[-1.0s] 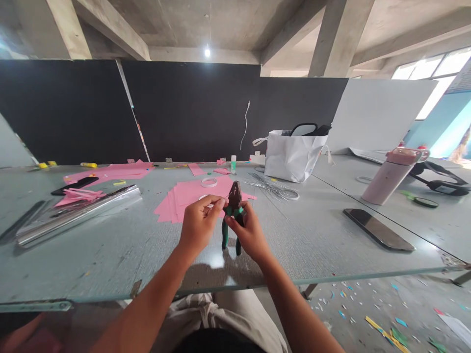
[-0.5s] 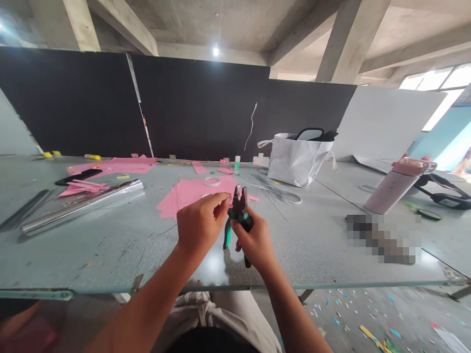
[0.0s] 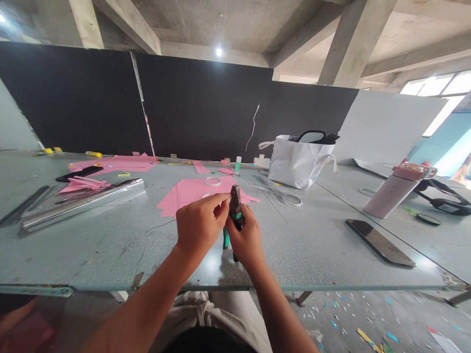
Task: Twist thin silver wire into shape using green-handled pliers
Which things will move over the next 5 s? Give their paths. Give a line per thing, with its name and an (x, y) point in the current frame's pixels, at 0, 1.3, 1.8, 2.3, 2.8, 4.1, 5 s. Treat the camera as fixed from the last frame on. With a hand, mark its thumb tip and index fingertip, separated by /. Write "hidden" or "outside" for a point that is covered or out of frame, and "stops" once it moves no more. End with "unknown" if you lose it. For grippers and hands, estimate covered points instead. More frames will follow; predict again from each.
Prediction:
green-handled pliers: (235, 214) (234, 215) (235, 218) (235, 214) (230, 210) (241, 224) (241, 228)
thin silver wire: (173, 222) (174, 221) hidden hidden hidden (189, 212) (197, 230)
left hand: (223, 199)/(228, 196) (222, 200)/(227, 199) (223, 213)/(227, 205) (238, 251)/(229, 219) (234, 248)/(226, 215) (223, 202)/(220, 204) (223, 204)/(221, 206)
right hand: (225, 216)/(226, 214) (220, 215)/(220, 217) (222, 215)/(226, 223) (220, 218)/(224, 224) (219, 208)/(224, 223) (221, 228)/(214, 221) (225, 231)/(227, 235)

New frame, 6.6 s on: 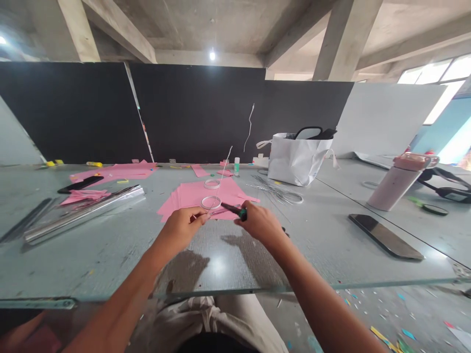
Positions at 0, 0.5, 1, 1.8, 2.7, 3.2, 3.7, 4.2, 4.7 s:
green-handled pliers: (241, 213) (245, 235) stops
thin silver wire: (219, 186) (205, 219) (207, 231) (199, 254) (194, 275) (190, 262) (192, 258) (200, 265) (199, 265)
left hand: (210, 215)/(208, 225) (199, 220)/(202, 224) (199, 231)/(204, 235) (183, 244)/(186, 249) (190, 263)/(184, 259) (188, 260)/(185, 258) (189, 237)/(185, 244) (206, 258)/(196, 253) (194, 241)/(190, 237)
right hand: (239, 221)/(242, 210) (217, 229)/(215, 218) (217, 231)/(216, 234) (208, 256)/(202, 249) (196, 277)/(185, 300) (199, 279)/(195, 308) (195, 277)/(185, 312) (199, 278)/(186, 318) (200, 288)/(194, 329)

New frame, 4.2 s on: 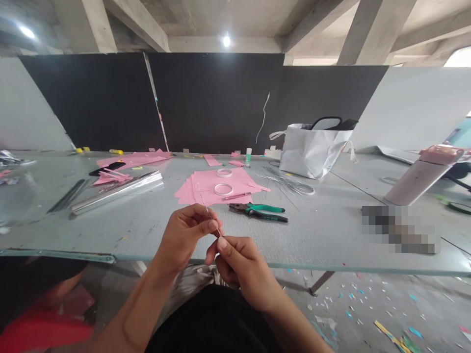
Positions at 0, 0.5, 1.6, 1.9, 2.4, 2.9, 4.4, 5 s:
thin silver wire: (218, 229) (217, 228) (199, 201) (216, 221) (223, 234) (218, 237) (213, 226) (187, 209)
left hand: (223, 223)/(213, 221) (215, 207)/(209, 207) (201, 195)/(200, 194) (214, 212)/(212, 207) (224, 225)/(218, 225) (223, 235)/(216, 234) (222, 226)/(217, 227) (199, 207)/(196, 211)
right hand: (217, 236)/(205, 268) (218, 244)/(212, 275) (223, 241)/(215, 252) (226, 240)/(219, 253) (224, 243)/(219, 260) (223, 247)/(219, 267) (230, 238)/(220, 240) (256, 218)/(256, 207)

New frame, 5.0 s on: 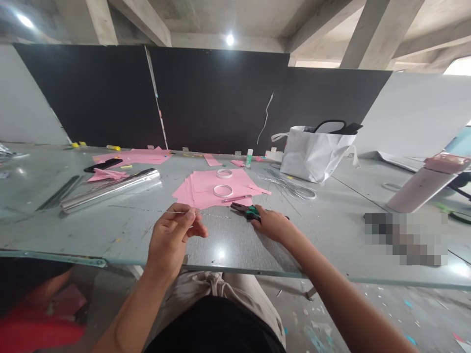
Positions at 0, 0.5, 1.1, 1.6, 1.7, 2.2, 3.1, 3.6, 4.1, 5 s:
green-handled pliers: (251, 212) (254, 198) (252, 200) (244, 199) (244, 198) (244, 198) (239, 196) (244, 194) (244, 193) (236, 194)
thin silver wire: (184, 213) (199, 187) (221, 179) (217, 178) (217, 178) (220, 179) (216, 179) hidden hidden (209, 213)
left hand: (198, 211)/(194, 215) (206, 185)/(203, 189) (225, 173)/(224, 178) (218, 172)/(217, 177) (218, 173)/(217, 177) (222, 173)/(221, 178) (219, 173)/(216, 177) (254, 196)/(235, 180) (256, 208)/(244, 193) (235, 182)/(237, 183)
right hand: (256, 221)/(255, 210) (254, 204)/(256, 202) (243, 212)/(241, 189) (239, 211)/(236, 196) (239, 211)/(235, 196) (238, 209)/(233, 195) (227, 198)/(231, 204) (232, 196)/(234, 204) (233, 195)/(238, 204) (227, 196)/(225, 201)

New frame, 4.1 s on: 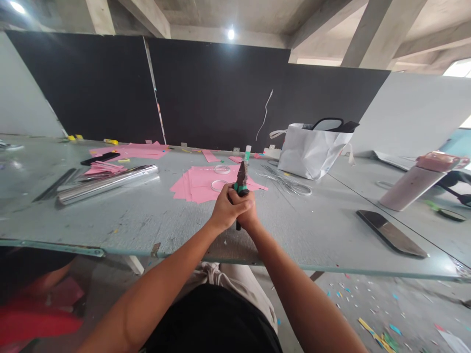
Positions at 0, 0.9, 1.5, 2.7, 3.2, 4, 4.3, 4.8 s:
green-handled pliers: (241, 188) (234, 188) (242, 188) (267, 198) stops
thin silver wire: hidden (205, 206) (206, 175) (221, 194) (224, 195) hidden hidden hidden
left hand: (252, 203)/(240, 188) (231, 176)/(233, 178) (216, 164)/(213, 170) (227, 197)/(224, 199) (229, 202)/(223, 202) (201, 166)/(199, 171) (200, 166)/(199, 170) (199, 171)/(197, 176)
right hand: (230, 190)/(234, 199) (224, 191)/(222, 195) (232, 187)/(234, 189) (224, 182)/(225, 188) (244, 168)/(245, 176) (277, 191)/(282, 190) (280, 191)/(279, 190) (285, 191)/(281, 190)

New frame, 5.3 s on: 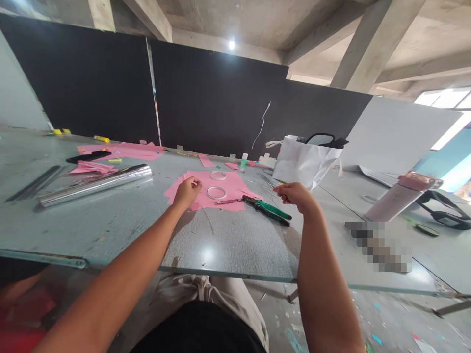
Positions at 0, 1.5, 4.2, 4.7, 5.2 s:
left hand: (200, 185)/(198, 186) (215, 183)/(208, 189) (218, 187)/(212, 191) stops
right hand: (276, 192)/(273, 192) (274, 203)/(276, 200) (265, 198)/(268, 198) (260, 197)/(261, 196) unknown

